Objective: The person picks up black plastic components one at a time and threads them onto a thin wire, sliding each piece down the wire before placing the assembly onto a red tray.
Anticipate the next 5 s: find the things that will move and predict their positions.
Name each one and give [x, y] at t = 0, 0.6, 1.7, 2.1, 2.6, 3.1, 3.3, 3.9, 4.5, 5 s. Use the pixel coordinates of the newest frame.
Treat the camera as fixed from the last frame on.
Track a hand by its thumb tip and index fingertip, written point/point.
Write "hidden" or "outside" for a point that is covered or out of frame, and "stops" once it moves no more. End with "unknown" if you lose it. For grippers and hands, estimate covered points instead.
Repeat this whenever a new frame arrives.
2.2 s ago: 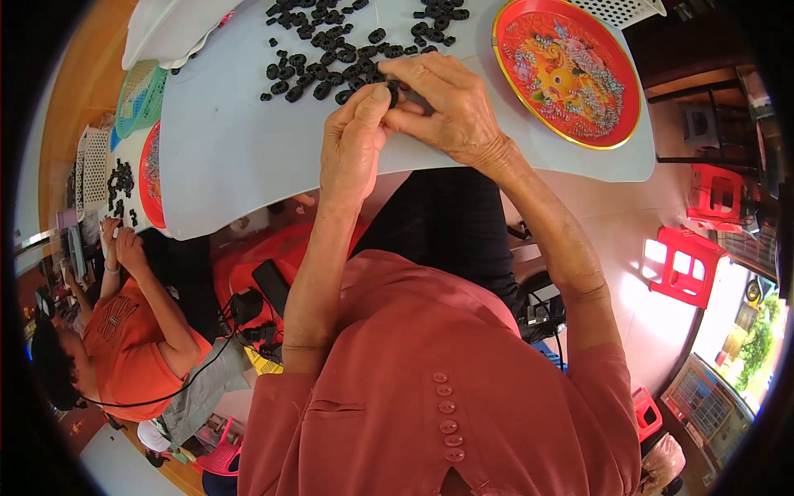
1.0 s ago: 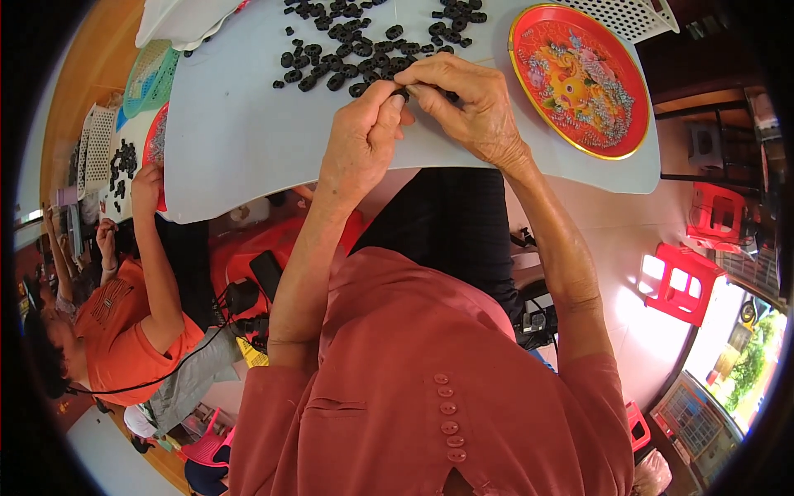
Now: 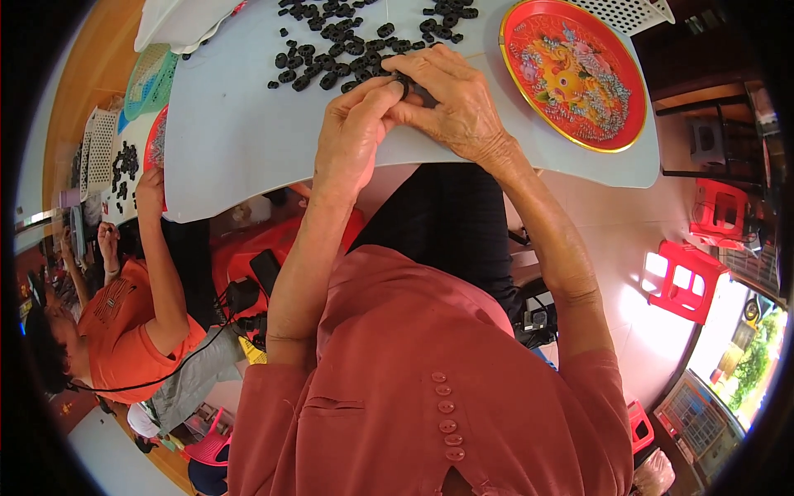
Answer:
black oval plastic cord lock: [402, 84] [403, 96] [454, 42] hidden hidden hidden hidden hidden hidden hidden
pile of black plastic pieces: [351, 37] [351, 37] [351, 37] [351, 37] [350, 22] [368, 21] [345, 26] [359, 28] [363, 26] [368, 36]
left hand: [387, 83]/[408, 83] [387, 87]/[408, 97] [361, 88]/[396, 99] [394, 100]/[409, 106] [406, 110]/[416, 115] [415, 112]/[420, 111] [410, 118]/[414, 115] [412, 118]/[416, 116] [422, 122]/[421, 114] [424, 122]/[424, 114]
right hand: [390, 113]/[392, 65] [390, 115]/[393, 74] [439, 57]/[450, 18] outside [388, 9]/outside outside outside outside outside [294, 6]/outside

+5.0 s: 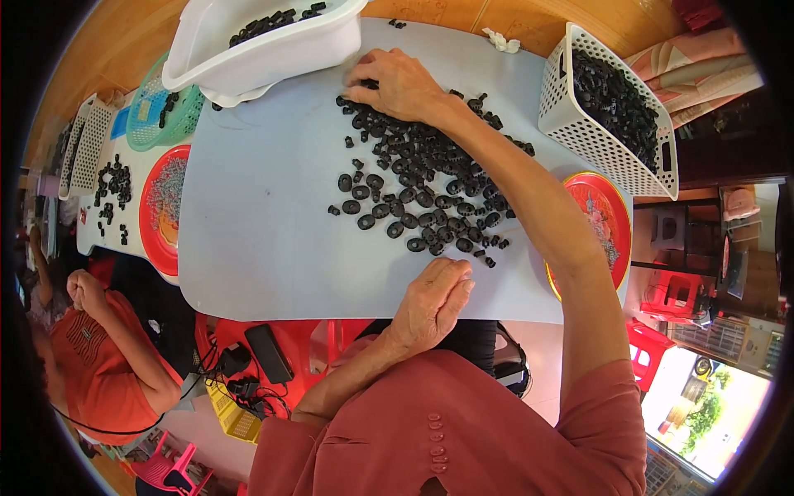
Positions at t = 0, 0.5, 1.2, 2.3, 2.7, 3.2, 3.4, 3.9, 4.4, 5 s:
left hand: [469, 284]/[468, 273] [464, 279]/[464, 270] [443, 254]/[451, 242] [447, 214]/[478, 202] [468, 206]/[491, 194] [481, 287]/[492, 278] [481, 279]/[489, 269] [476, 287]/[485, 280] [477, 283]/[487, 273] [484, 284]/[493, 275]
right hand: [352, 93]/[356, 80] [398, 160]/[390, 131] [481, 213]/[477, 194] [473, 291]/[472, 282] [477, 299]/[477, 289] [566, 245]/[566, 238] [572, 234]/[570, 232] [566, 236]/[567, 232] [579, 216]/[578, 208] [562, 214]/[565, 208]

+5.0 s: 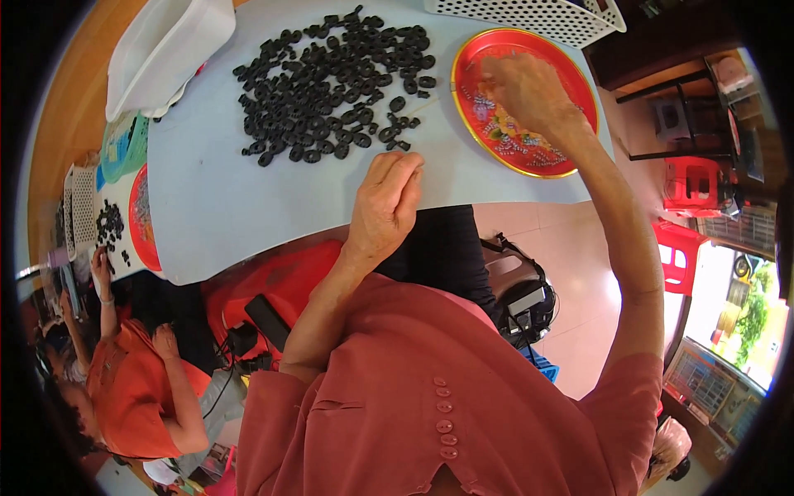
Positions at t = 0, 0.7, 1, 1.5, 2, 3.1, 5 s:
black oval plastic cord lock: hidden hidden hidden [380, 117] [396, 151] [394, 158] [378, 166]
small metal spring: hidden hidden hidden [428, 159] [410, 149] [405, 154] hidden
left hand: [414, 175]/[418, 161] [385, 97]/[401, 80] [394, 87]/[412, 72] [371, 113]/[382, 104] [401, 162]/[396, 143] [392, 169]/[394, 154] [378, 175]/[379, 161]
right hand: [491, 83]/[493, 77] [432, 168]/[423, 157] [430, 173]/[423, 159] [434, 163]/[426, 150] [415, 147]/[412, 132] [410, 155]/[406, 142] [432, 102]/[423, 94]

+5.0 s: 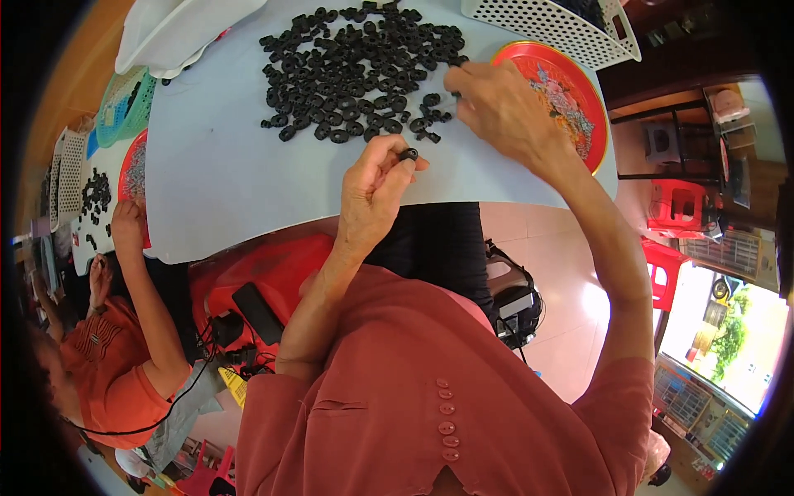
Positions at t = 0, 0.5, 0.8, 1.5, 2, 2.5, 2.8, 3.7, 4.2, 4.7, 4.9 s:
black oval plastic cord lock: [408, 155] [412, 152] [421, 156] [424, 151] [423, 151] [422, 149] [424, 149] [422, 144] stops
small black plastic plunger: [455, 94] [435, 149] [438, 147] [433, 149] [432, 150] [430, 149] [434, 149] [432, 144] stops
left hand: [407, 164]/[409, 150] [412, 162]/[414, 148] [417, 165]/[421, 152] [421, 156]/[426, 147] [421, 155]/[428, 146] [422, 154]/[429, 144] [424, 154]/[429, 147] [422, 147]/[429, 146] stops
right hand: [466, 102]/[459, 93] [445, 151]/[435, 143] [449, 148]/[438, 136] [441, 149]/[430, 139] [447, 148]/[434, 140] [445, 145]/[435, 140] [445, 146]/[433, 141] [442, 141]/[432, 137] [441, 142]/[432, 139] [441, 137]/[431, 135] [439, 140]/[427, 134]

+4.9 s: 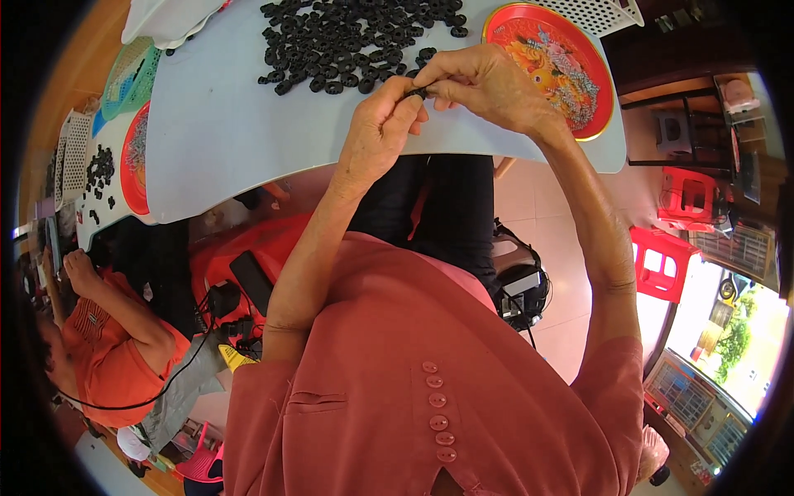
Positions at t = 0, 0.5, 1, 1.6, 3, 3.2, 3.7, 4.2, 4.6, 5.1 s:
black oval plastic cord lock: [414, 94] [411, 93] [412, 94] [409, 89] [377, 93] [376, 95] [379, 96] [381, 97] [383, 98] [398, 100]
small black plastic plunger: hidden hidden hidden hidden hidden hidden hidden hidden [410, 34] [385, 79]
left hand: [416, 98]/[423, 101] [416, 99]/[422, 98] [416, 100]/[422, 88] [408, 93]/[419, 87] [378, 98]/[385, 88] [379, 101]/[384, 91] [380, 103]/[387, 95] [382, 104]/[386, 93] [381, 104]/[387, 99] [396, 106]/[399, 92]
right hand: [434, 91]/[421, 87] [435, 87]/[426, 82] [441, 95]/[426, 84] [439, 92]/[427, 79] [420, 21]/[405, 16] [435, 11]/[422, 4] [445, 12]/[434, 8] [426, 23]/[414, 19] [422, 31]/[411, 27] [412, 95]/[407, 85]

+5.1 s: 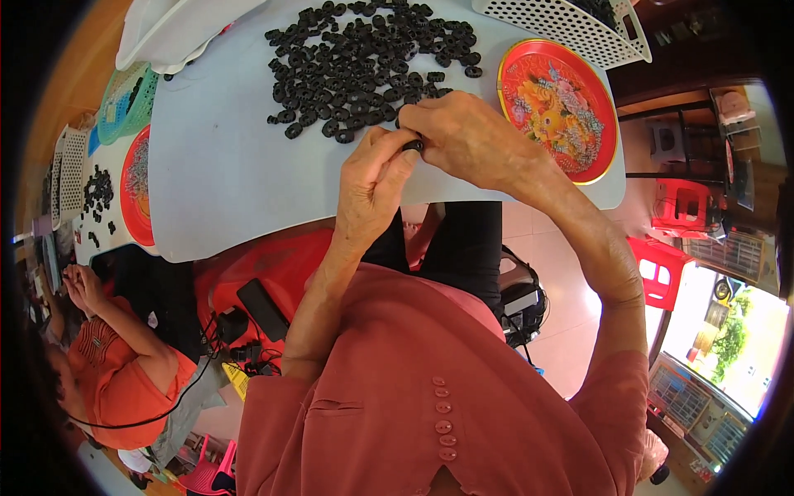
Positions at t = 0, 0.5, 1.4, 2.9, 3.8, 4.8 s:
black oval plastic cord lock: [413, 146] [399, 137] [411, 140] [413, 138] [411, 135] [409, 132]
small black plastic plunger: [399, 123] [422, 133] [421, 137] [422, 137] [419, 133] [417, 131]
left hand: [411, 154]/[413, 137] [396, 145]/[407, 133] [407, 147]/[417, 134] [414, 145]/[423, 133] [411, 140]/[421, 125] [410, 137]/[416, 125]

